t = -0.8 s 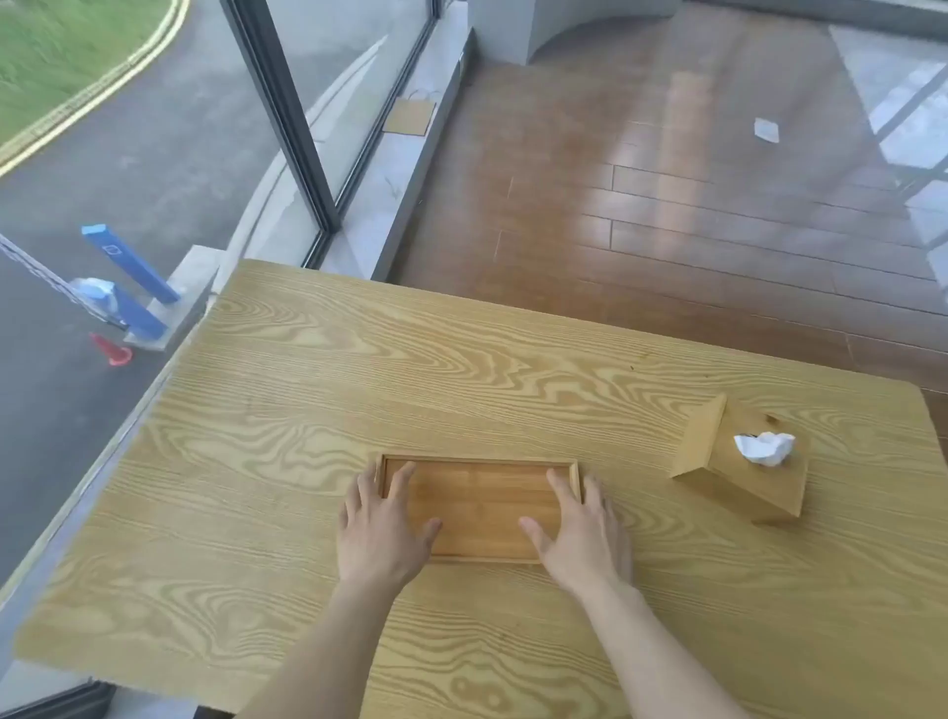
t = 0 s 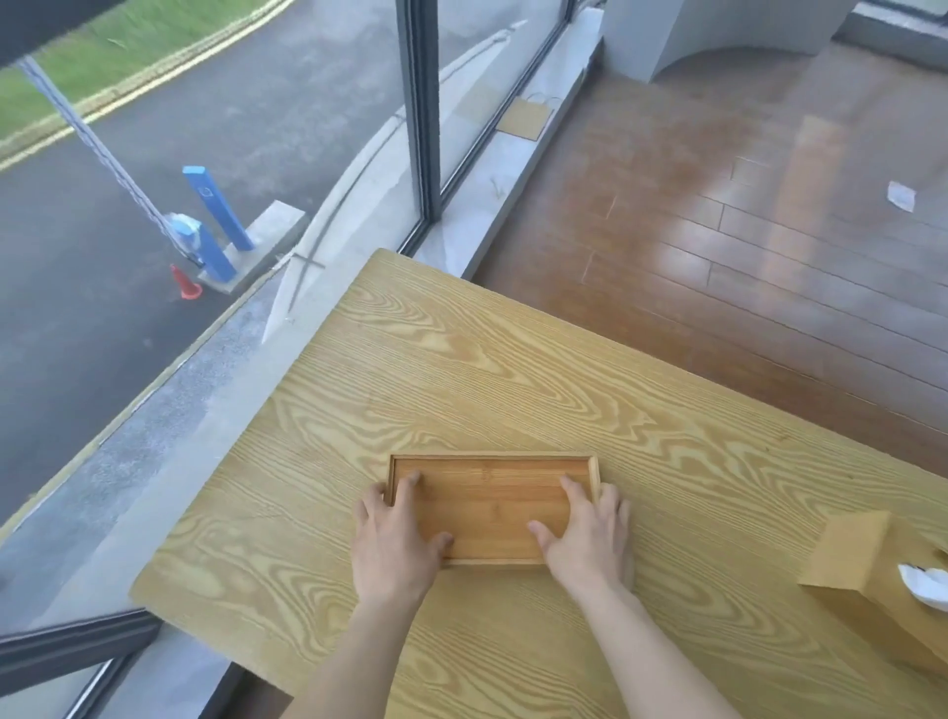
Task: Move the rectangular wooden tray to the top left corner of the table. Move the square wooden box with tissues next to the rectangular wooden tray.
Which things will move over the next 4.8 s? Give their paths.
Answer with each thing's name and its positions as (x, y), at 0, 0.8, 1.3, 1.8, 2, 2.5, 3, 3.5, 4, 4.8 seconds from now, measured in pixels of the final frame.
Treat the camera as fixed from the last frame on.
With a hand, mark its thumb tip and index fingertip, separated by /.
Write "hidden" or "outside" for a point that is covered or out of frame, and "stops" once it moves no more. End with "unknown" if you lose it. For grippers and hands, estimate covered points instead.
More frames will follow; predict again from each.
rectangular wooden tray: (493, 508) (302, 459) (309, 444) (305, 433) (302, 429) (302, 428) (292, 428) (311, 414) stops
left hand: (451, 530)/(414, 470) (270, 511)/(210, 494) (308, 506)/(272, 470) (303, 488)/(273, 449) (300, 485)/(271, 447) (300, 479)/(271, 443) (304, 462)/(269, 422) (373, 411)/(340, 339) (643, 450)/(618, 353) (935, 579)/(887, 500)
right hand: (531, 520)/(569, 473) (309, 420)/(328, 378) (325, 479)/(326, 417) (326, 453)/(320, 409) (323, 447)/(317, 404) (327, 444)/(318, 403) (312, 436)/(334, 379) (408, 404)/(458, 338) (686, 471)/(753, 416) outside

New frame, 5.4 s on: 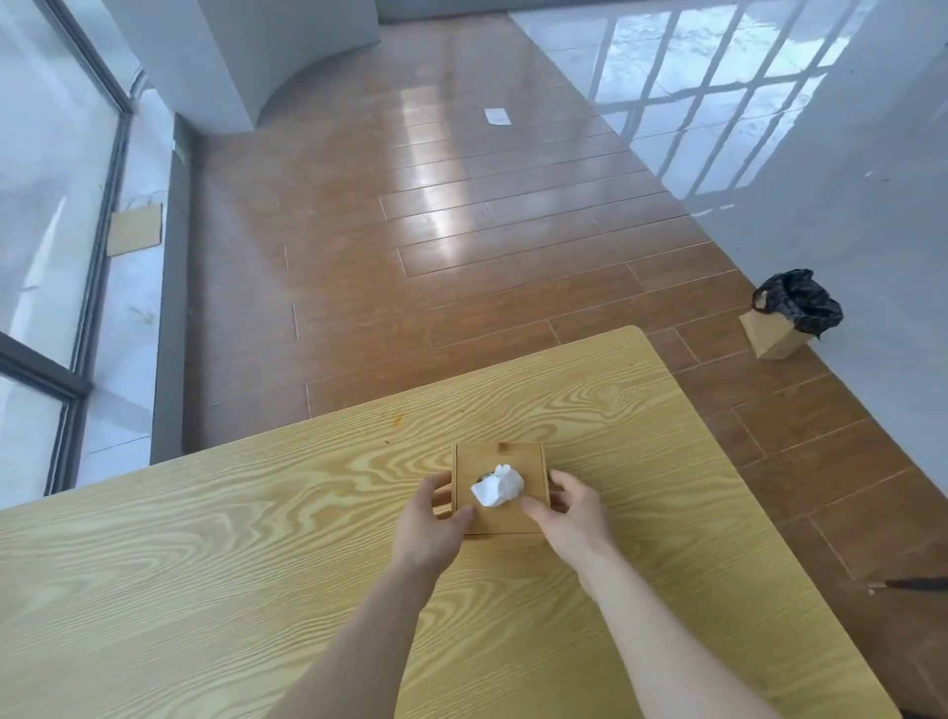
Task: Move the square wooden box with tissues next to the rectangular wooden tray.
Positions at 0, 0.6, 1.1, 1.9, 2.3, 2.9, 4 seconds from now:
square wooden tissue box: (501, 491) (324, 512) outside outside outside outside outside
left hand: (472, 507)/(455, 473) (251, 552)/(241, 513) outside outside outside outside outside
right hand: (519, 501)/(544, 474) (308, 532)/(351, 489) outside outside outside outside outside

